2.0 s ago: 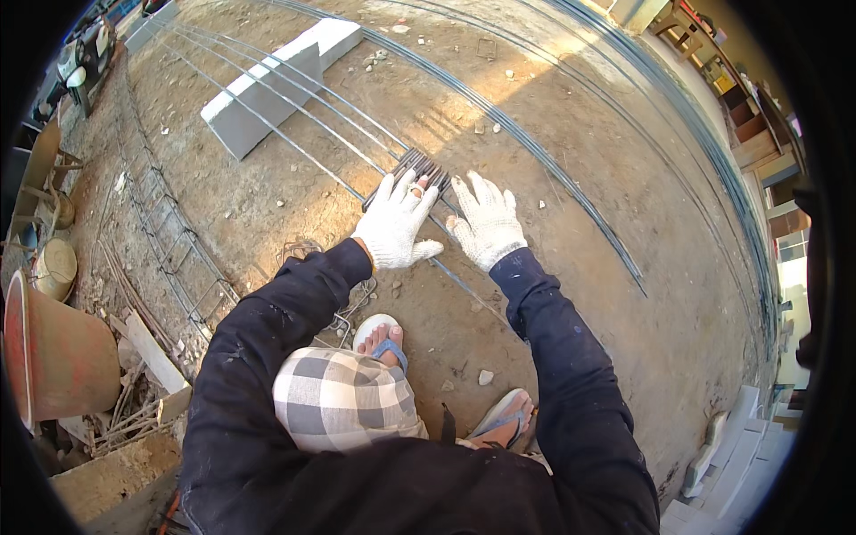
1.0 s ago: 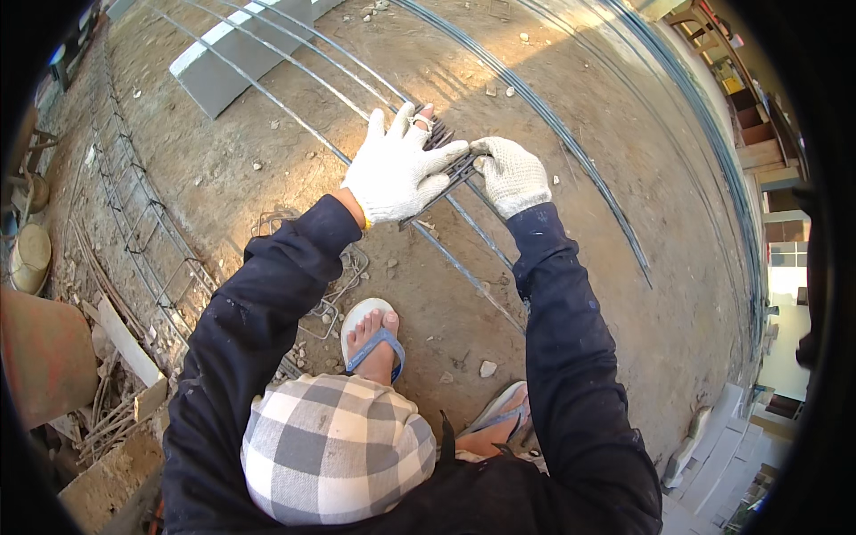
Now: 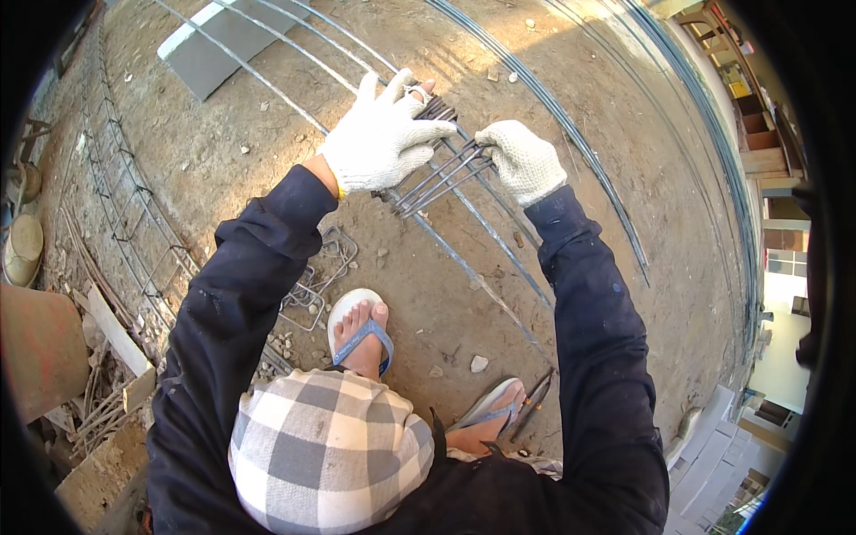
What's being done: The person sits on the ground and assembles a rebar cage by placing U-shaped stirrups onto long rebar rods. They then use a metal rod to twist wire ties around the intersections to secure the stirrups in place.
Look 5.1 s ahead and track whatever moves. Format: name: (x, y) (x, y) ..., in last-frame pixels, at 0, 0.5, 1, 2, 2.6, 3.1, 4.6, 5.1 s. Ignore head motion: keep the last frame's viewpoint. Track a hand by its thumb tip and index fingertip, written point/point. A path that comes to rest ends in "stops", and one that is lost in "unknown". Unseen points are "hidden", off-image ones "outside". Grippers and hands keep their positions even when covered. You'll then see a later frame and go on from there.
stack of rectangular steel stirrups: (425, 134) (419, 137) (420, 127) (300, 36) (282, 52) stops
bundle of loose steel stirrups: (316, 274) (316, 274) (316, 274) (316, 274) (316, 274) (300, 247) (270, 294) (270, 294)
left hand: (425, 150)/(449, 129) (424, 180)/(452, 154) (434, 202)/(457, 153) (285, 82)/(315, 52) (261, 226)/(243, 223) (273, 259)/(279, 270) (284, 143)/(274, 140) (282, 86)/(272, 93)
right hand: (486, 150)/(478, 137) (495, 184)/(484, 165) (492, 178)/(472, 161) (325, 54)/(332, 39) (339, 222)/(342, 216) (306, 294)/(303, 281) (360, 349)/(361, 335) (370, 349)/(367, 339)

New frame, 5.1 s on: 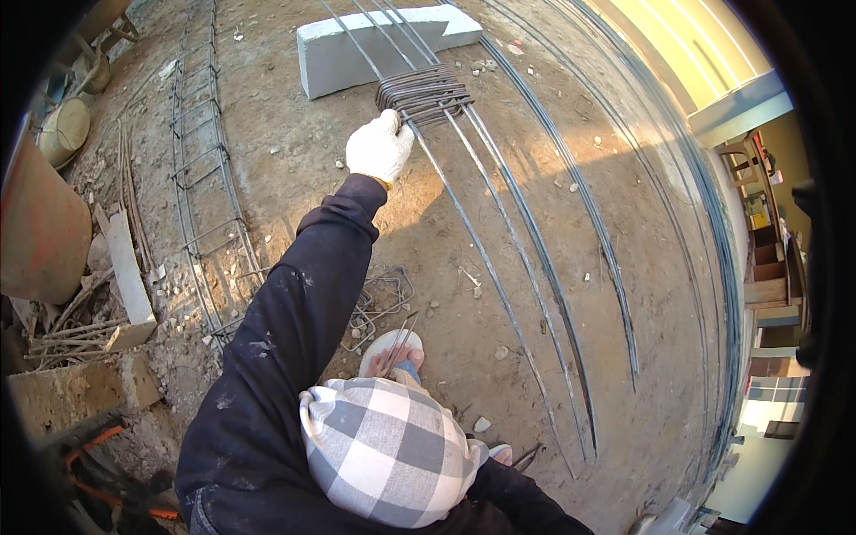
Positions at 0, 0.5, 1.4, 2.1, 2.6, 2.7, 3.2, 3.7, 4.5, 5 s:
bundle of loose steel stirrups: (379, 301) (379, 301) (368, 269) (401, 266) (355, 255) (352, 255) (380, 276) (358, 263) (327, 234) (312, 218)
left hand: (408, 126)/(396, 127) (383, 158)/(364, 160) (346, 262)/(356, 262) (382, 260)/(389, 266) (328, 245)/(335, 247) (327, 247)/(334, 247) (358, 278)/(362, 273) (340, 278)/(348, 265) (306, 246)/(312, 237) (294, 241)/(302, 235)
right hand: (387, 385)/(385, 377) (389, 354)/(395, 337) (407, 276)/(413, 263) (412, 235)/(410, 217) (388, 288)/(389, 280) (404, 296)/(408, 290) (390, 293)/(397, 291) (377, 286)/(376, 285) (414, 274)/(413, 258) (369, 263)/(368, 259)

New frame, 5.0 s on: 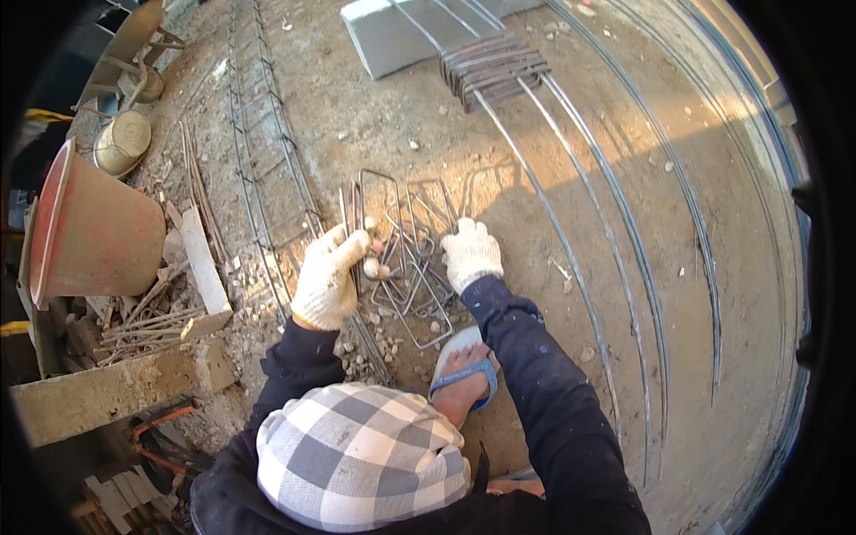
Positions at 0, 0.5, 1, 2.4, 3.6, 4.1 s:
bundle of loose steel stirrups: (366, 225) (372, 235) (394, 242) (360, 245) (333, 254) (366, 253)
left hand: (361, 238)/(370, 230) (366, 239)/(378, 218) (385, 239)/(399, 227) (360, 248)/(368, 233) (338, 256)/(346, 242) (360, 266)/(370, 253)
right hand: (451, 251)/(451, 247) (473, 267)/(499, 239) (510, 328)/(518, 289) (468, 251)/(471, 243) (454, 315)/(456, 317) (411, 270)/(419, 279)

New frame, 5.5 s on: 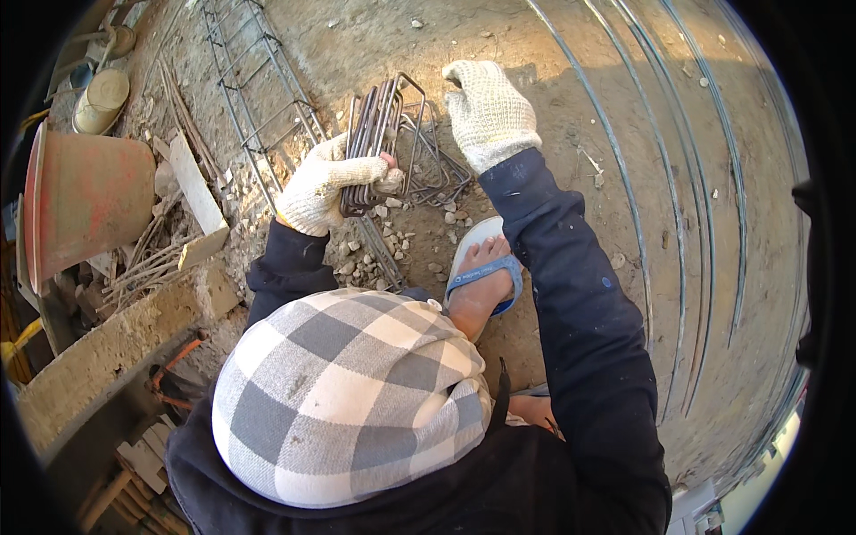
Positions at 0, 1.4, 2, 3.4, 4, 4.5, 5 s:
bundle of loose steel stirrups: (374, 140) (362, 163) (322, 155) (355, 150) (370, 159) (365, 161) (399, 179)
left hand: (374, 166)/(381, 149) (352, 186)/(359, 168) (327, 176)/(336, 152) (365, 190)/(369, 160) (364, 181)/(373, 163) (378, 187)/(381, 165) (390, 208)/(401, 187)
right hand: (432, 114)/(433, 95) (413, 101)/(410, 89) (447, 157)/(454, 147) (475, 157)/(463, 147) (484, 172)/(500, 164) (488, 201)/(476, 180) (449, 129)/(428, 123)

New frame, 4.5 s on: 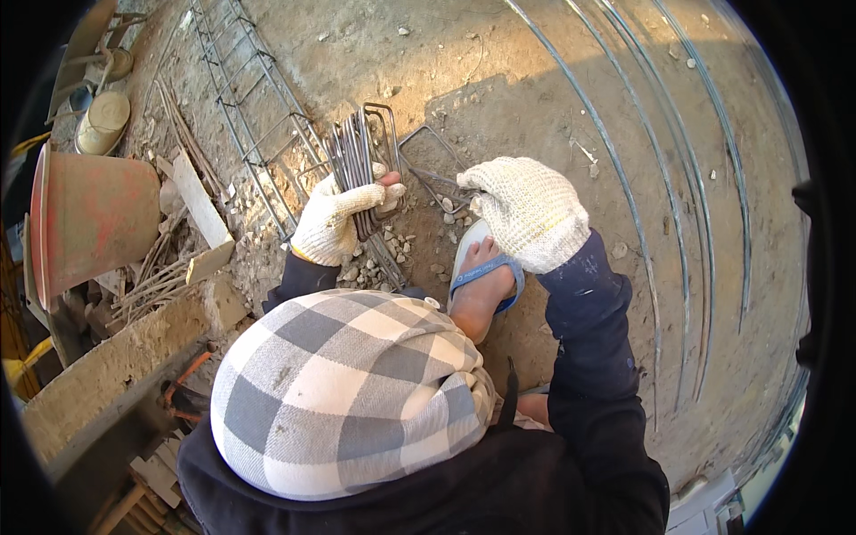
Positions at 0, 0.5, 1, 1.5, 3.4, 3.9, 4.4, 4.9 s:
bundle of loose steel stirrups: (360, 167) (393, 182) (350, 164) (348, 166) (426, 200) (483, 222) (644, 443) (655, 461)
left hand: (374, 192)/(377, 171) (385, 210)/(396, 190) (345, 187)/(357, 162) (359, 189)/(365, 166) (437, 242)/(444, 203) (479, 297)/(507, 262) (624, 483)/(630, 468) (597, 332)/(598, 330)
right hand: (482, 198)/(469, 178) (438, 130)/(417, 126) (474, 178)/(478, 174) (461, 189)/(461, 181) (437, 201)/(455, 199) (474, 242)/(473, 233) (643, 435)/(649, 416) (667, 459)/(671, 451)

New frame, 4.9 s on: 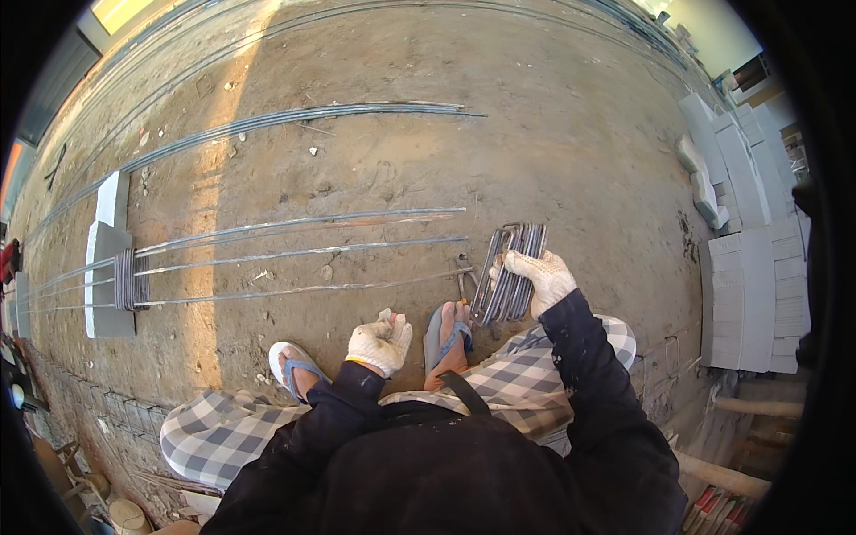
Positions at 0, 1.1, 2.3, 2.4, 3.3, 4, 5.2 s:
bundle of loose steel stirrups: (510, 273) (454, 233) (432, 241) (420, 243) (300, 231) (157, 220) (151, 219)
set of long rebar rods: (207, 263) (248, 258) (203, 265) (194, 269) (134, 339) hidden hidden
left hand: (373, 313)/(384, 306) (275, 240)/(295, 212) (289, 242)/(306, 213) (297, 241)/(312, 212) (290, 356)/(261, 321) (481, 474)/(492, 488) outside
right hand: (510, 258)/(507, 250) (442, 221)/(459, 208) (450, 244)/(449, 201) (440, 244)/(430, 201) (303, 235)/(294, 199) (173, 201)/(184, 203) (350, 152)/(355, 139)

